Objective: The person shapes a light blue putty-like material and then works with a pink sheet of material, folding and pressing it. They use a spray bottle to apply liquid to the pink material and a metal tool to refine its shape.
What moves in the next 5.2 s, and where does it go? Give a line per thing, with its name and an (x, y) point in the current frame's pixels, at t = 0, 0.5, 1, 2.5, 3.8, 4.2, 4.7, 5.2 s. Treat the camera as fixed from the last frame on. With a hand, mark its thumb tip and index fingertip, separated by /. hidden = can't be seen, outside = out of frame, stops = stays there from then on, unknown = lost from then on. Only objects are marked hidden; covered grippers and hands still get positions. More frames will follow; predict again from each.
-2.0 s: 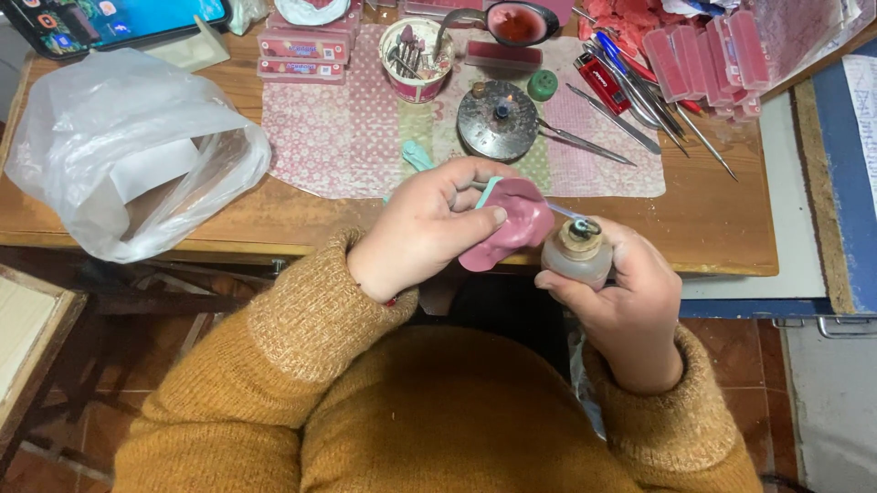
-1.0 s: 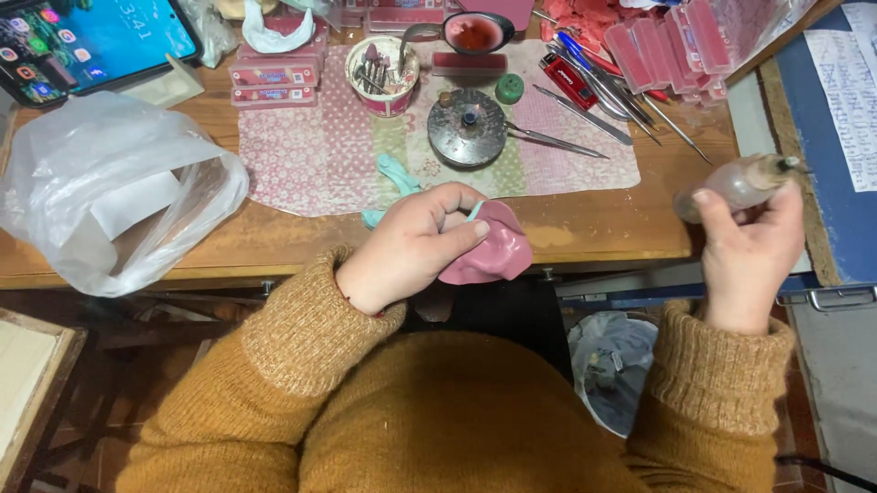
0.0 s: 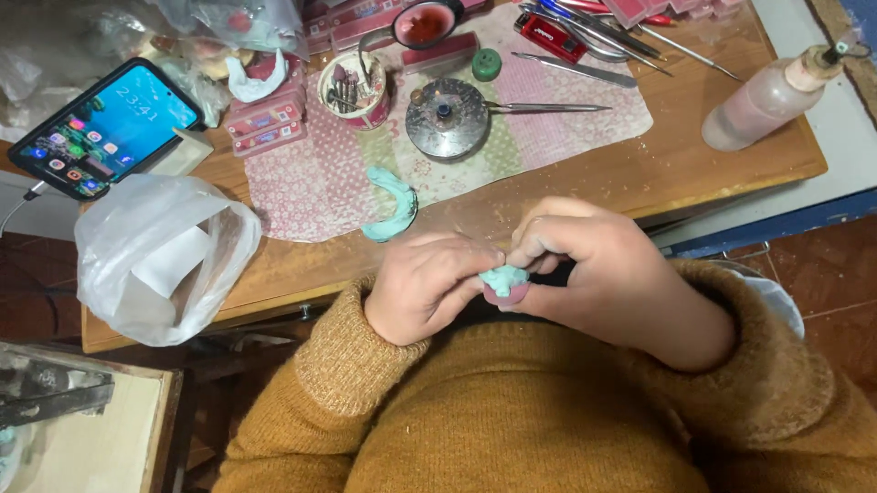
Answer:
pink wax sheet on light blue dental cast: (504, 283) (506, 293) (500, 298) (497, 274) (500, 336) (505, 336) (505, 328) (491, 339)
left hand: (493, 284)/(494, 259) (499, 286)/(498, 260) (493, 288)/(495, 266) (488, 306)/(486, 233) (502, 338)/(505, 319) (501, 350)/(504, 330) (501, 343)/(499, 325) (467, 386)/(450, 235)
right hand: (502, 293)/(515, 267) (526, 285)/(519, 278) (512, 271)/(517, 281) (503, 311)/(505, 249) (504, 333)/(506, 304) (500, 348)/(499, 322) (492, 338)/(513, 317) (515, 324)/(500, 328)

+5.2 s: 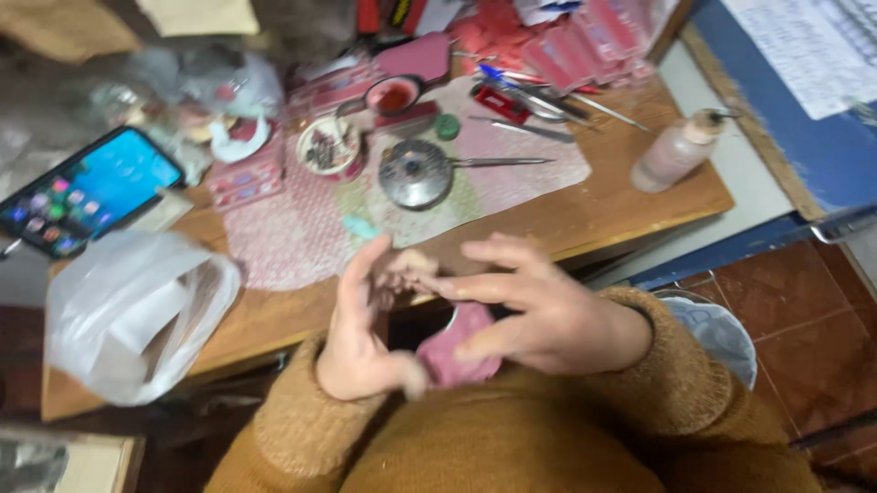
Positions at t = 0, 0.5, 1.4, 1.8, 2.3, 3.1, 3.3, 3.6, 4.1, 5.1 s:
pink wax sheet on light blue dental cast: (460, 345) (457, 302) (442, 249) (443, 257) (439, 257) (427, 265) (426, 267) (466, 276) (483, 281) (453, 289)
translucent squeeze torch bottle: (677, 152) (677, 152) (504, 271) (485, 294) (508, 270) (511, 270) (595, 201) (680, 157) (649, 160) (649, 160)
left hand: (440, 386)/(420, 254) (450, 303)/(463, 281) (441, 291)/(419, 256) (445, 292)/(422, 261) (442, 295)/(418, 264) (412, 287)/(406, 264) (412, 288)/(402, 270) (449, 300)/(446, 262) (476, 317)/(456, 271) (456, 307)/(450, 274)
right hand: (481, 335)/(468, 338) (660, 180)/(716, 173) (479, 306)/(502, 240) (462, 323)/(480, 260) (481, 298)/(506, 241) (489, 292)/(518, 237) (563, 223)/(599, 180) (658, 166)/(711, 130) (498, 289)/(490, 248) (514, 298)/(499, 247)

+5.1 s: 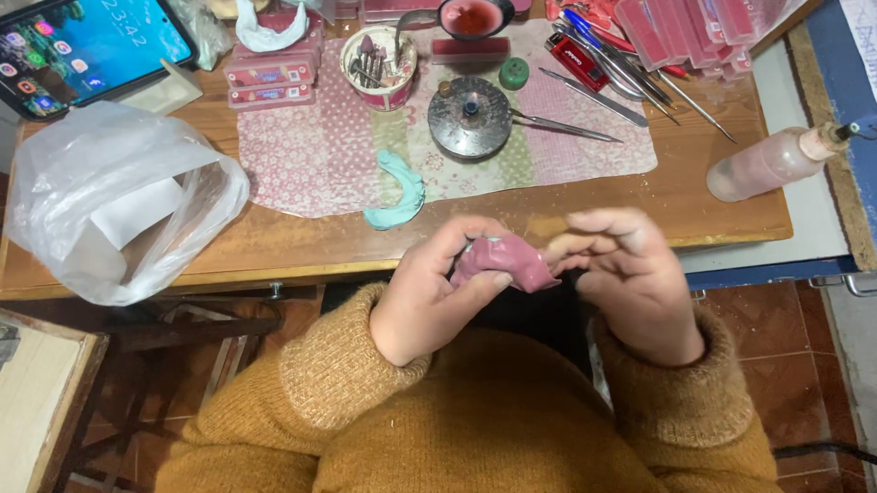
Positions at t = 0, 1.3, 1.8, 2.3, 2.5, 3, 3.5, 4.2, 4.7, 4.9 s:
pink wax sheet on light blue dental cast: (506, 262) (492, 263) (497, 298) (510, 295) (506, 301) (500, 297) (500, 275) (530, 276) (482, 238) (490, 235)
translucent squeeze torch bottle: (770, 163) (770, 163) (770, 163) (770, 163) (770, 163) (770, 163) (770, 163) (770, 163) (770, 163) (788, 160)
left hand: (505, 282)/(507, 244) (497, 254)/(477, 194) (503, 274)/(514, 216) (501, 326)/(502, 275) (499, 333)/(499, 289) (495, 316)/(488, 281) (495, 291)/(493, 256) (511, 310)/(519, 209) (468, 247)/(475, 209) (469, 241)/(472, 212)
right hand: (568, 285)/(564, 226) (501, 298)/(519, 220) (506, 308)/(515, 277) (522, 326)/(525, 272) (521, 324)/(519, 287) (513, 309)/(507, 287) (506, 295)/(517, 266) (531, 300)/(542, 274) (754, 171)/outside (721, 175)/(793, 152)

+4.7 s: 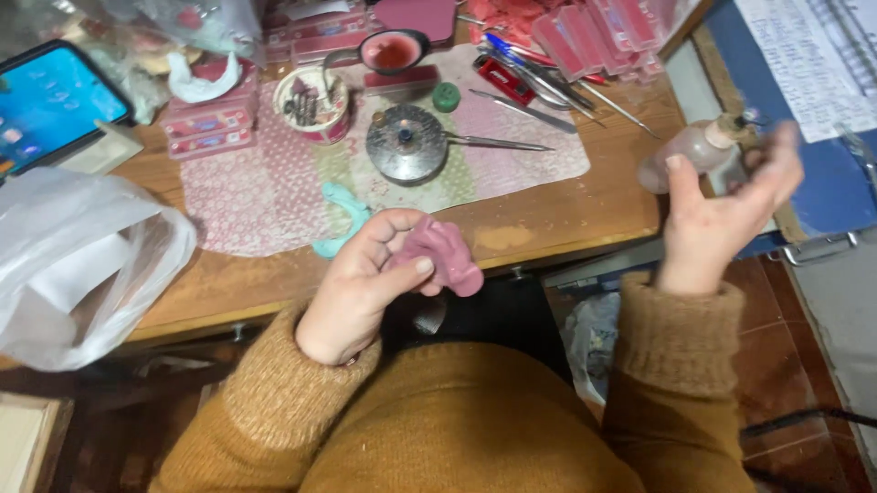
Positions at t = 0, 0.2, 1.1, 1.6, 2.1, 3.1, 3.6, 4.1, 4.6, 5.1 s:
pink wax sheet on light blue dental cast: (440, 255) (446, 251) (414, 234) (393, 251) (387, 256) (350, 273) (355, 275) (370, 260) (386, 258) (390, 258)
translucent squeeze torch bottle: (691, 153) (707, 153) (488, 268) (701, 153) (696, 145) stops
flat-handled metal scalpel: (525, 111) (525, 111) (525, 111) (525, 111) (525, 111) (604, 125) (548, 144) (508, 309) stops
left hand: (428, 265)/(431, 227) (427, 260)/(427, 231) (404, 247)/(399, 210) (396, 261)/(395, 229) (395, 263)/(395, 248) (350, 276)/(365, 256) (355, 276)/(367, 256) (368, 261)/(378, 229) (384, 266)/(384, 227) (386, 266)/(384, 223)
right hand: (689, 163)/(792, 133) (662, 169)/(721, 142) (481, 295)/(498, 238) (667, 165)/(710, 139) (572, 127)/(570, 116) (589, 157)/(579, 107) (522, 134)/(535, 147) (481, 304)/(471, 275) (460, 307)/(484, 298) (456, 307)/(477, 299)

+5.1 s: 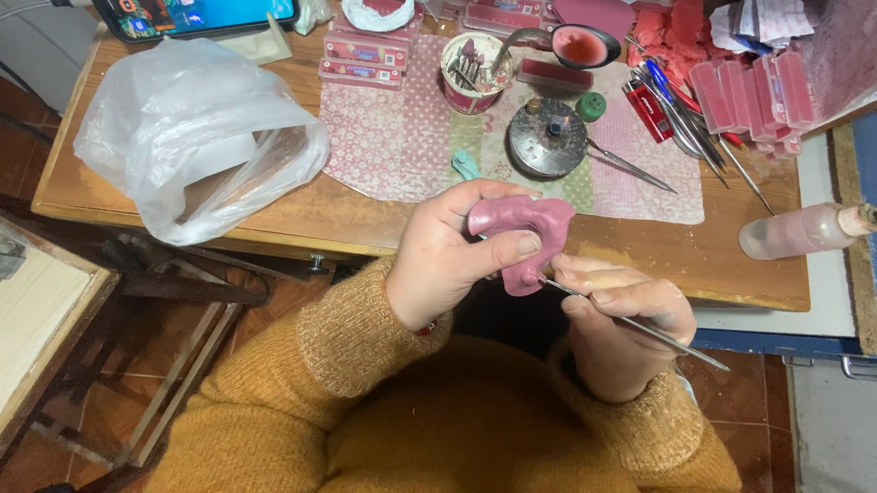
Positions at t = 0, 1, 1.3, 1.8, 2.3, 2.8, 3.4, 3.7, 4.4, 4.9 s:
pink wax sheet on light blue dental cast: (528, 236) (524, 244) (528, 249) (536, 272) (539, 271) (526, 231) (539, 231) (536, 232) (547, 227) (547, 257)
translucent squeeze torch bottle: (803, 230) (803, 230) (803, 230) (803, 230) (803, 230) (803, 230) (678, 257) (622, 268) (595, 268) (783, 221)
flat-handled metal scalpel: (633, 323) (602, 321) (616, 340) (619, 358) (622, 357) (837, 323) (696, 310) (654, 311) (631, 311) (777, 275)
left hand: (525, 242)/(531, 201) (523, 233)/(539, 216) (526, 232)/(540, 229) (540, 244)/(537, 261) (537, 253)/(533, 272) (503, 218)/(527, 209) (530, 226)/(548, 217) (532, 229)/(537, 212) (533, 237)/(530, 207) (546, 270)/(554, 247)
right hand: (569, 302)/(603, 300) (561, 304)/(596, 306) (561, 316)/(597, 315) (573, 339)/(584, 330) (588, 342)/(583, 328) (842, 258)/(872, 279) (643, 272)/(715, 280) (584, 292)/(658, 283) (567, 284)/(632, 289) (746, 228)/(804, 260)

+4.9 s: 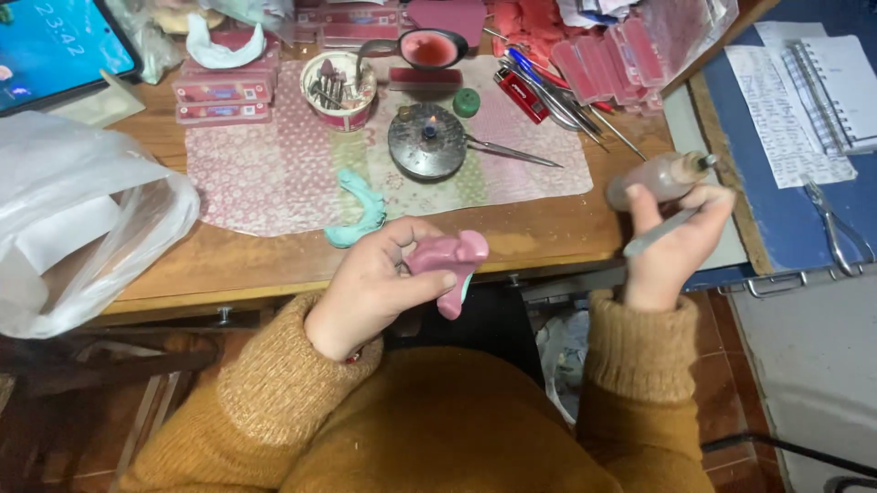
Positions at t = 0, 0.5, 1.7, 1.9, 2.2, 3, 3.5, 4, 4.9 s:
pink wax sheet on light blue dental cast: (449, 263) (458, 251) (453, 245) (452, 243) (448, 248) (448, 293) (443, 322) (454, 294) (459, 261)
flat-handled metal scalpel: (665, 229) (674, 293) (517, 315) (515, 312) (530, 313) (583, 306) (570, 287) (590, 255) (609, 262)
left hand: (450, 276)/(455, 251) (464, 255)/(461, 239) (463, 255)/(452, 239) (460, 252)/(449, 238) (456, 257)/(451, 244) (461, 308)/(450, 295) (440, 348)/(446, 335) (462, 306)/(468, 288) (466, 275)/(467, 252)
right hand: (631, 192)/(682, 211) (682, 257)/(637, 240) (480, 279)/(503, 283) (473, 273)/(498, 280) (478, 280)/(499, 285) (538, 314)/(535, 305) (529, 334)/(543, 313) (564, 281)/(576, 268) (560, 266)/(595, 257)

